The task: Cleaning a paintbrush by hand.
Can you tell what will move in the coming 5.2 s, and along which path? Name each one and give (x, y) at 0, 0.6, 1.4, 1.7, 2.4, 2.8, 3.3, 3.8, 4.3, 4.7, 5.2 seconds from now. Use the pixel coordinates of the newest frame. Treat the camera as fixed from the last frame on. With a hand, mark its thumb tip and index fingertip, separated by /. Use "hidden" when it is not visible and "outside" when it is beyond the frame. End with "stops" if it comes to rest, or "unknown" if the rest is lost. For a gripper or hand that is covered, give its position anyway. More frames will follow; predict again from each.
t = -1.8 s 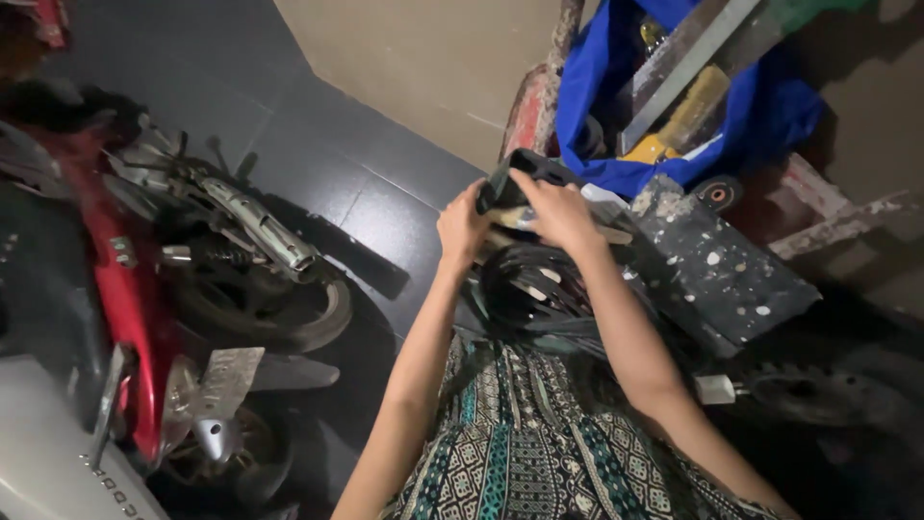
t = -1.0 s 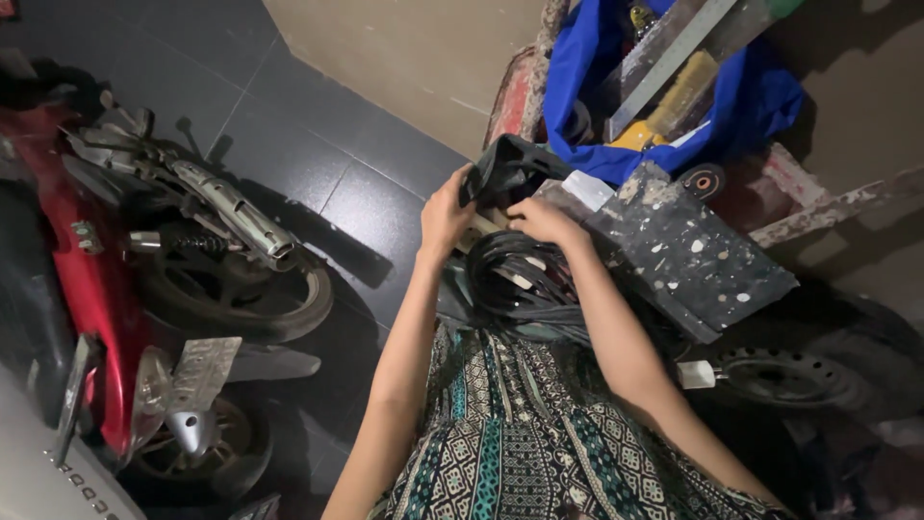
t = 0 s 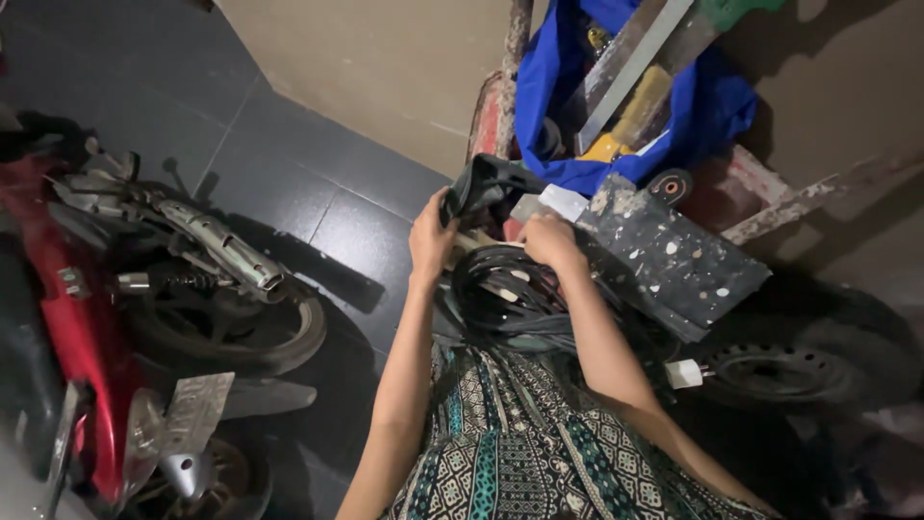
wide paintbrush with yellow bristles: (654, 113) (654, 113) (654, 113) (654, 113) (654, 113) (654, 113) (652, 107) (660, 78) (521, 214) (427, 279) (380, 292)
small brush with cream handle: (498, 243) (530, 271) stops
left hand: (458, 220)/(445, 186) (469, 222)/(444, 189) (530, 285)/(518, 240) (534, 300)/(521, 252) (532, 307)/(523, 259) (535, 308)/(525, 260) (530, 311)/(520, 262) (531, 314)/(519, 262) (450, 288)/(482, 276) (421, 312)/(446, 326) (381, 330)/(414, 338)
right hand: (529, 243)/(517, 243) (496, 240)/(525, 249) (535, 283)/(529, 257) (535, 308)/(540, 270) (605, 171)/(625, 134) (596, 148)/(617, 135) (599, 147)/(618, 95) (625, 97)/(705, 4) (556, 206)/(591, 117) (471, 246)/(474, 194) (449, 279)/(416, 247)

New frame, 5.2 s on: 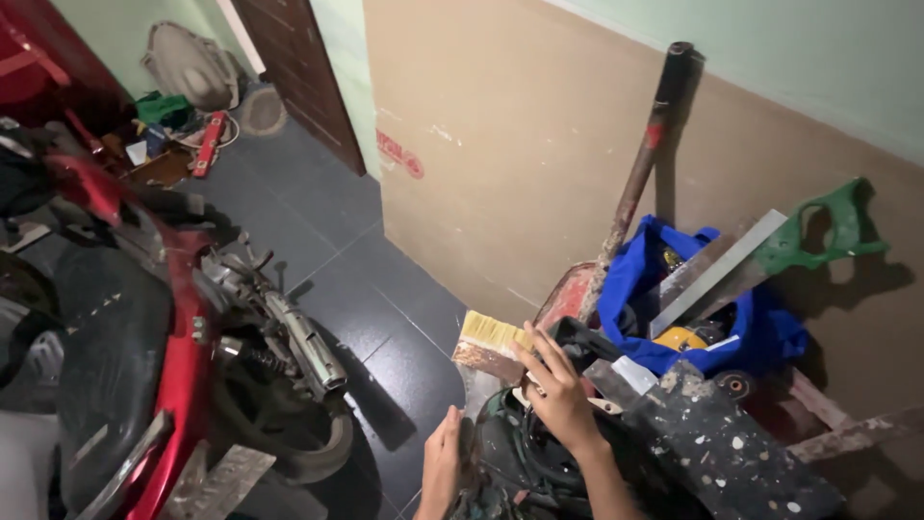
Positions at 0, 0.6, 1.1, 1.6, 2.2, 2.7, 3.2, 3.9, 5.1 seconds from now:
wide paintbrush with yellow bristles: (488, 360) (477, 373) (475, 375) (479, 388) (474, 384) (477, 386) (479, 382) (470, 378) (488, 396)
left hand: (451, 412)/(473, 432) (438, 423)/(459, 441) (444, 424)/(462, 437) (466, 437)/(450, 411) (459, 438)/(452, 424) (461, 437)/(462, 428) (458, 432)/(466, 429) (448, 431)/(458, 430) (464, 442)/(472, 442)
right hand: (528, 380)/(513, 343) (519, 389)/(508, 346) (519, 396)/(514, 350) (522, 386)/(514, 362) (515, 386)/(508, 344) (514, 394)/(517, 338) (522, 389)/(524, 337) (526, 393)/(524, 342) (533, 405)/(530, 349)

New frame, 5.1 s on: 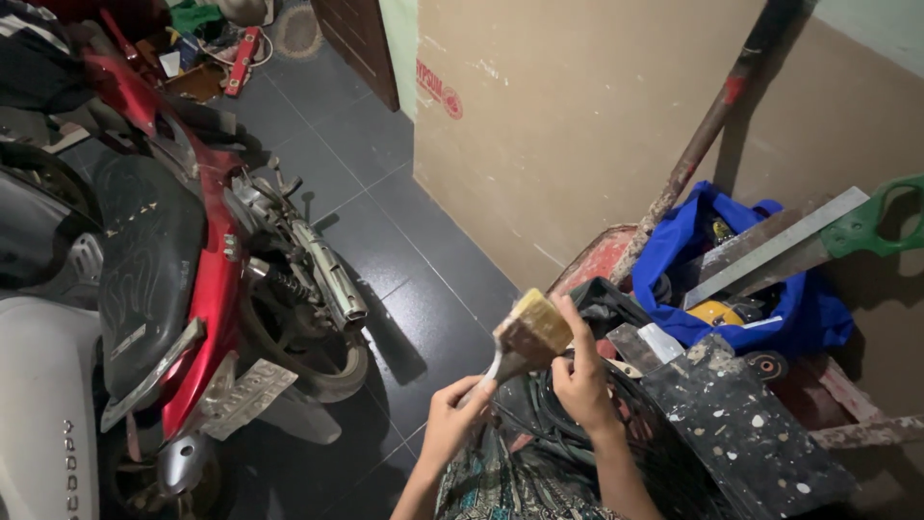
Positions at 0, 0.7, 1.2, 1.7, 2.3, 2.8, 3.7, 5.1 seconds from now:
wide paintbrush with yellow bristles: (524, 342) (507, 329) (512, 332) (517, 337) (513, 325) (519, 334) (491, 332) (522, 345)
left hand: (488, 385)/(495, 386) (473, 377)/(483, 378) (474, 377)/(487, 381) (478, 382)/(489, 384) (477, 373)/(491, 376) (480, 379)/(495, 382) (462, 381)/(475, 383) (485, 388)/(491, 389)
right hand: (564, 356)/(568, 300) (555, 354)/(531, 309) (557, 352)/(559, 296) (556, 351)/(560, 297) (557, 350)/(554, 301) (557, 352)/(566, 304) (555, 344)/(552, 314) (570, 358)/(558, 308)

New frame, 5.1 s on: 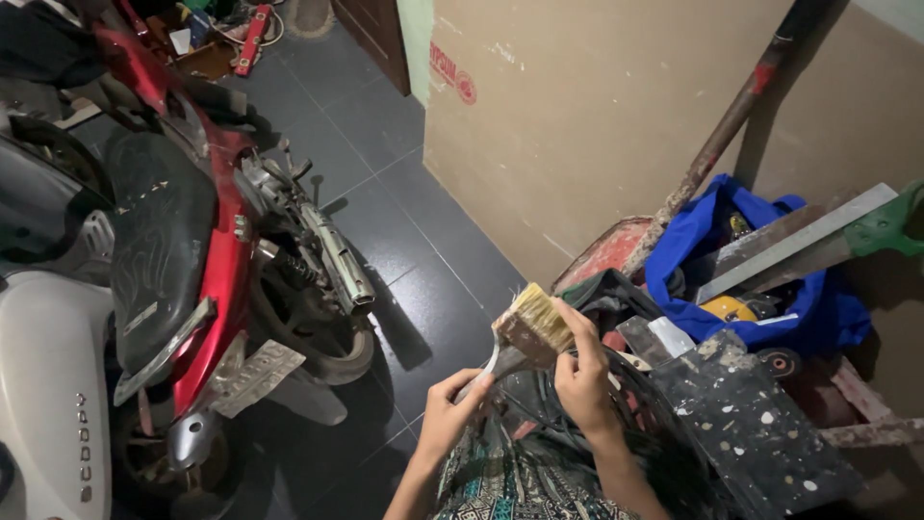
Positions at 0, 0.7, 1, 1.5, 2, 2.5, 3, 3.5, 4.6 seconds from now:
wide paintbrush with yellow bristles: (525, 338) (521, 329) (516, 330) (515, 318) (520, 328) stops
right hand: (574, 352)/(563, 302) (579, 350)/(568, 305) (574, 352)/(562, 308) (570, 355)/(571, 314) (569, 348)/(579, 303) (563, 346)/(568, 308) (567, 349)/(573, 310) (577, 340)/(583, 308) (573, 337)/(580, 316)

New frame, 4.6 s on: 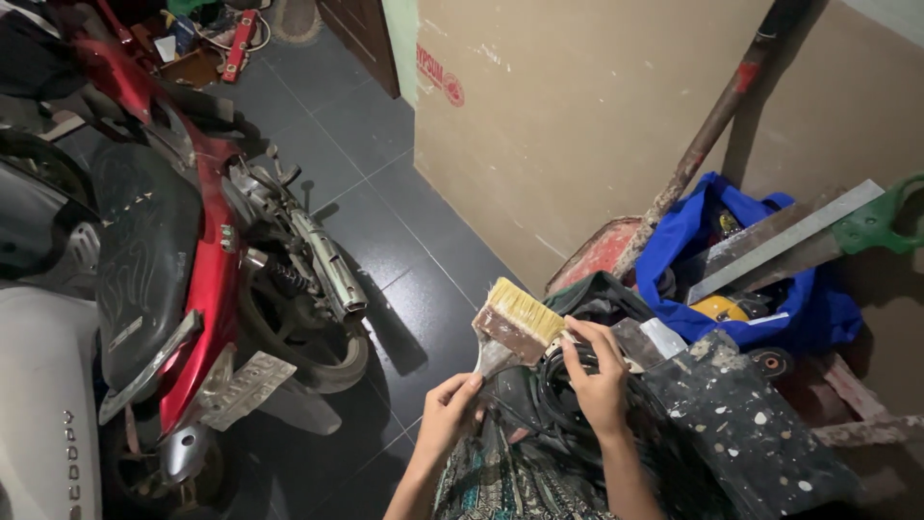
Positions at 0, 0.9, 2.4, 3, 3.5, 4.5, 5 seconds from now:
left hand: (473, 378)/(487, 384) (467, 374)/(480, 376) (475, 381)/(486, 382) (480, 380)/(490, 378) (492, 386)/(487, 378) (484, 382)/(473, 356) (479, 379)/(468, 355)
right hand: (567, 340)/(573, 319) (562, 342)/(567, 317) (551, 343)/(551, 320) (533, 338)/(536, 305) (531, 336)/(551, 294) (532, 338)/(553, 295) (536, 336)/(561, 292)

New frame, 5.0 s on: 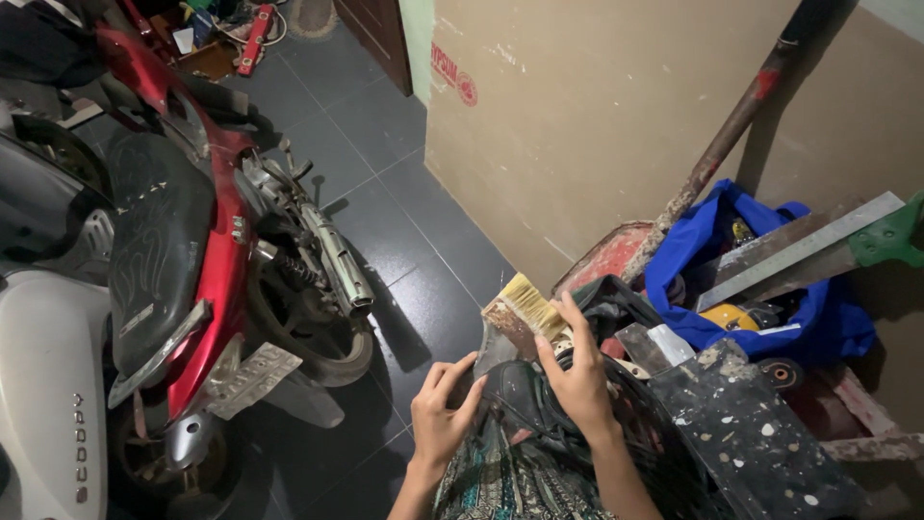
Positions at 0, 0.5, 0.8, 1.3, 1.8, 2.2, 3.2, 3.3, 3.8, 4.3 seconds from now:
left hand: (482, 379)/(472, 355) (479, 380)/(468, 355) (476, 377)/(464, 352) (494, 385)/(486, 355) (487, 384)/(478, 357) (493, 388)/(485, 361) (488, 382)/(458, 344) (486, 383)/(451, 342) (487, 383)/(457, 343) (500, 388)/(497, 386)
right hand: (541, 338)/(567, 294) (540, 340)/(561, 297) (539, 342)/(554, 304) (555, 336)/(576, 298) (546, 336)/(560, 300) (532, 338)/(552, 294) (503, 388)/(481, 342) (510, 394)/(474, 349) (501, 378)/(474, 354) (522, 364)/(489, 338)

